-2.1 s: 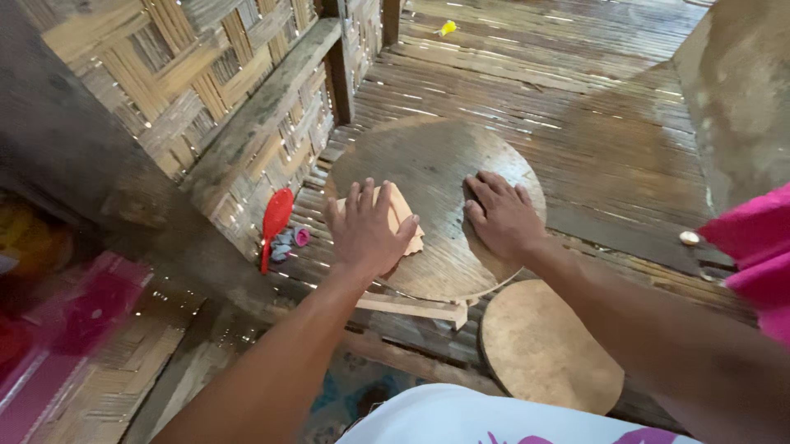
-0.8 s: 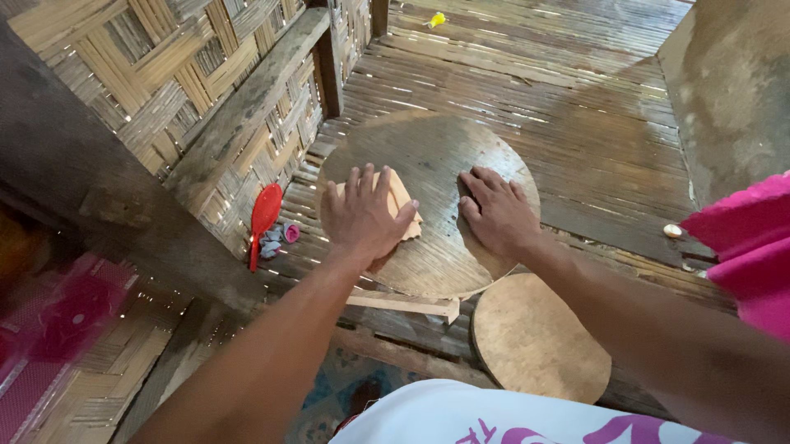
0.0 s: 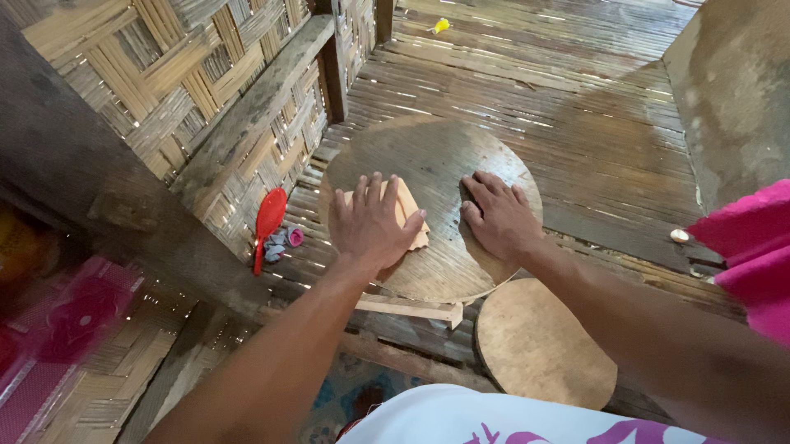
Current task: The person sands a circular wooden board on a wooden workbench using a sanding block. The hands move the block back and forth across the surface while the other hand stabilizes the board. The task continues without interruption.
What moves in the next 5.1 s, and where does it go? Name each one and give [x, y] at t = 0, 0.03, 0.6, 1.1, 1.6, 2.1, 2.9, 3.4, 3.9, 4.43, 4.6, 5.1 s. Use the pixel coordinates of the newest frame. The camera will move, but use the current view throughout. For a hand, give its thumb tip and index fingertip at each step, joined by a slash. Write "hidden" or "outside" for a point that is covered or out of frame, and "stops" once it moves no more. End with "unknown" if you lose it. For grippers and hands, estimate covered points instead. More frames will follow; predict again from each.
folded peach-colored sanding pad: [388, 215] [388, 213] [374, 206] [388, 213] [377, 205] [385, 209] [379, 211] [381, 193] [381, 200] [389, 183] [384, 179] [383, 198]
left hand: [420, 216]/[390, 176] [420, 214]/[389, 174] [408, 205]/[375, 167] [421, 213]/[390, 173] [409, 204]/[377, 166] [418, 209]/[385, 169] [409, 211]/[374, 174] [414, 192]/[382, 155] [412, 198]/[376, 163] [420, 184]/[390, 146] [417, 181]/[388, 143] [416, 201]/[385, 161]

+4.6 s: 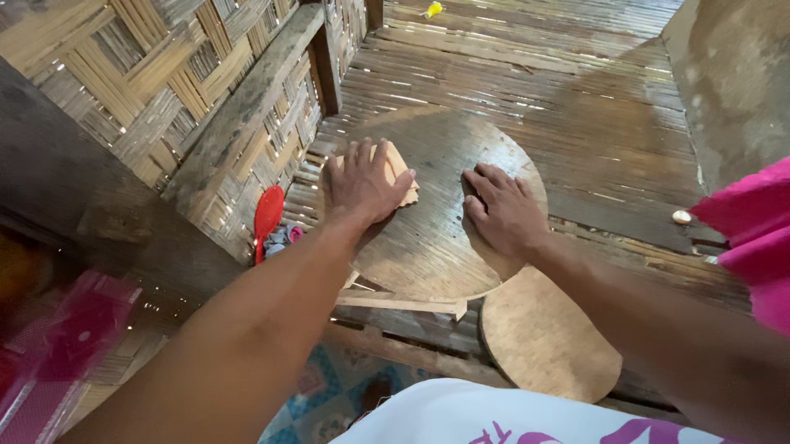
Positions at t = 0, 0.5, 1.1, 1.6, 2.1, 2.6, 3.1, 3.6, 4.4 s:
folded peach-colored sanding pad: [378, 175] [378, 195] stops
left hand: [412, 175]/[380, 137] [411, 197]/[378, 156] [421, 198]/[385, 149] [425, 194]/[387, 144] [413, 193]/[378, 144] stops
right hand: [469, 200]/[469, 171] [468, 199]/[468, 170] [459, 195]/[463, 162] [435, 186]/[443, 144] [440, 186]/[449, 145] stops

